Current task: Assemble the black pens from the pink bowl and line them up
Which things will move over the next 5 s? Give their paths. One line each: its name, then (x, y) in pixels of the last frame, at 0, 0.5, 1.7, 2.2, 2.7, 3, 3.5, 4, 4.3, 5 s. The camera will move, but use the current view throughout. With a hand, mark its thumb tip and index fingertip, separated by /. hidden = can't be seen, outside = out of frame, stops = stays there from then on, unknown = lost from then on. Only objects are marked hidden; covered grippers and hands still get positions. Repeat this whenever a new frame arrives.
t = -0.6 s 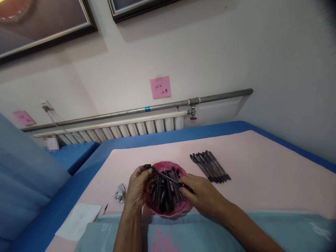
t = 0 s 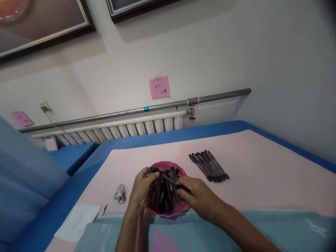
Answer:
left hand: (160, 172)/(157, 171) (160, 173)/(160, 170) (152, 174)/(152, 173) (154, 178)/(155, 176) (154, 176)/(153, 170) (154, 171)/(153, 173) (156, 172)/(153, 178) (155, 172)/(154, 171) stops
right hand: (180, 189)/(179, 194) (178, 188)/(176, 192) (183, 182)/(179, 183) (183, 183)/(181, 186) (180, 187)/(179, 191) (178, 189)/(176, 191) (180, 187)/(177, 190) (179, 187)/(177, 190) (179, 187)/(177, 191) (177, 191)/(174, 195)

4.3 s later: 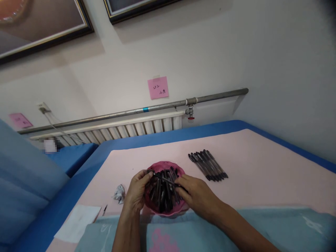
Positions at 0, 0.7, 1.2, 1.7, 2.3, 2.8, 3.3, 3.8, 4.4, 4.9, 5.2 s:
black pen: (170, 182) (168, 184) (159, 176) (149, 176) (159, 187) (160, 185) (170, 182) (176, 183) (174, 181) (207, 165) (196, 162)
black pen cap: hidden hidden (185, 176) (188, 172) (186, 175) (186, 174) (185, 173) (184, 171) (177, 173) hidden hidden
left hand: (155, 171)/(153, 172) (154, 170)/(153, 170) (164, 174)/(164, 171) (151, 168)/(151, 168) (162, 192)/(161, 190) (162, 190)/(162, 188) (175, 184)/(177, 189) (180, 187)/(182, 192) unknown
right hand: (179, 187)/(177, 190) (177, 191)/(174, 195) (180, 176)/(177, 180) (186, 173)/(184, 176) (185, 175)/(182, 179) (185, 175)/(182, 179) (187, 167)/(185, 165) (189, 164)/(187, 163) (177, 178)/(175, 172) (204, 156)/(202, 153) (199, 161)/(199, 156)

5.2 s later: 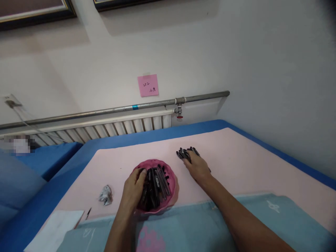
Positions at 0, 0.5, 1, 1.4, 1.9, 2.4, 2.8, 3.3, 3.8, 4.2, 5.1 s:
black pen: (183, 158) (180, 162) (182, 171) stops
black pen: hidden hidden hidden hidden (160, 175) (150, 181) (150, 182) (150, 182) (158, 172) (161, 169) (164, 164)
thin pen refill: hidden hidden hidden hidden (141, 167) (123, 164) (123, 163) (129, 163) hidden hidden hidden
left hand: (146, 170)/(149, 170) (136, 171)/(138, 171) (145, 185)/(148, 182) (148, 188)/(148, 186) (140, 174)/(139, 176) (131, 168)/(128, 168) (132, 169)/(129, 168) (140, 169)/(137, 168) (133, 170)/(132, 168) (136, 180)/(136, 177) (135, 180)/(135, 177)
right hand: (185, 157)/(185, 153) (184, 159)/(183, 161) (171, 170)/(169, 173) (165, 182)/(166, 178) (166, 176)/(162, 175) (161, 187)/(157, 190) (161, 187)/(158, 191) (160, 188)/(157, 190) (163, 179)/(159, 179) (164, 177)/(160, 176) (166, 172)/(162, 171)

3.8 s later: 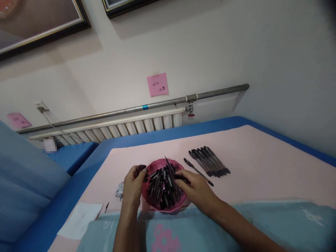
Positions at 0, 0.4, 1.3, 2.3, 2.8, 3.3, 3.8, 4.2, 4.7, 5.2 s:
black pen: (172, 172) (175, 169) (178, 164) (158, 171) (159, 171) (163, 172) (159, 171) (157, 170) (160, 171) (161, 171)
left hand: (147, 168)/(146, 167) (150, 178)/(149, 176) (149, 178)/(149, 176) (162, 171)/(164, 172) (163, 170)/(164, 172) (166, 169)/(166, 171) (159, 168)/(159, 168) (159, 167)/(157, 168) (164, 170)/(163, 168) (165, 171)/(164, 169)
right hand: (177, 179)/(173, 179) (178, 176)/(175, 176) (181, 172)/(176, 171) (183, 177)/(180, 176) (184, 173)/(180, 173) (182, 178)/(175, 177) (183, 169)/(183, 169) (179, 174)/(177, 174) (177, 183)/(173, 178) (177, 179)/(175, 179)

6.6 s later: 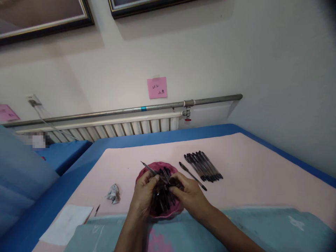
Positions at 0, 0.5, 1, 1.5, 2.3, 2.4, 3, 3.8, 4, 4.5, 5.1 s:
black pen: (156, 175) (169, 178) (186, 168) (185, 170) (165, 188) (165, 188) (164, 187) (166, 185) (166, 185) (178, 180) (181, 175)
left hand: (161, 174)/(161, 173) (174, 188)/(175, 172) (144, 177)/(146, 176) (160, 188)/(163, 186) (146, 172)/(144, 169) (148, 172)/(146, 169) (151, 175)/(150, 172) (160, 179)/(160, 176) (162, 179)/(162, 176) (142, 169)/(140, 168) (138, 170)/(137, 170)
right hand: (172, 187)/(169, 184) (171, 180)/(167, 180) (186, 164)/(186, 167) (184, 166)/(184, 168) (170, 192)/(167, 196) (170, 192)/(167, 196) (170, 193)/(168, 197) (169, 191)/(169, 190) (170, 190)/(169, 190) (176, 174)/(174, 178) (179, 172)/(178, 173)

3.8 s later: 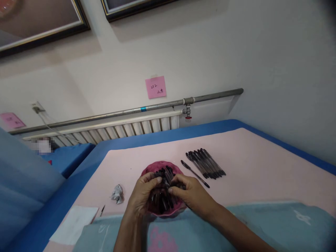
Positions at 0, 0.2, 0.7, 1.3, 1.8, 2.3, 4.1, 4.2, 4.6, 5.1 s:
black pen: (168, 183) (167, 184) (179, 178) (182, 174) (184, 174) (183, 176) (183, 178) (183, 178) (183, 178) (179, 170)
left hand: (161, 178)/(161, 175) (163, 178)/(163, 175) (143, 169)/(142, 168) (139, 170)/(139, 170) (139, 177)/(142, 174) (142, 189)/(147, 184) unknown
right hand: (171, 189)/(171, 189) (172, 189)/(171, 188) (178, 173)/(175, 176) (181, 171)/(179, 171) (182, 170)/(179, 172) (181, 172)/(177, 172) (182, 174)/(177, 175) (181, 174)/(178, 175) (181, 174)/(177, 174) (180, 173)/(176, 172)

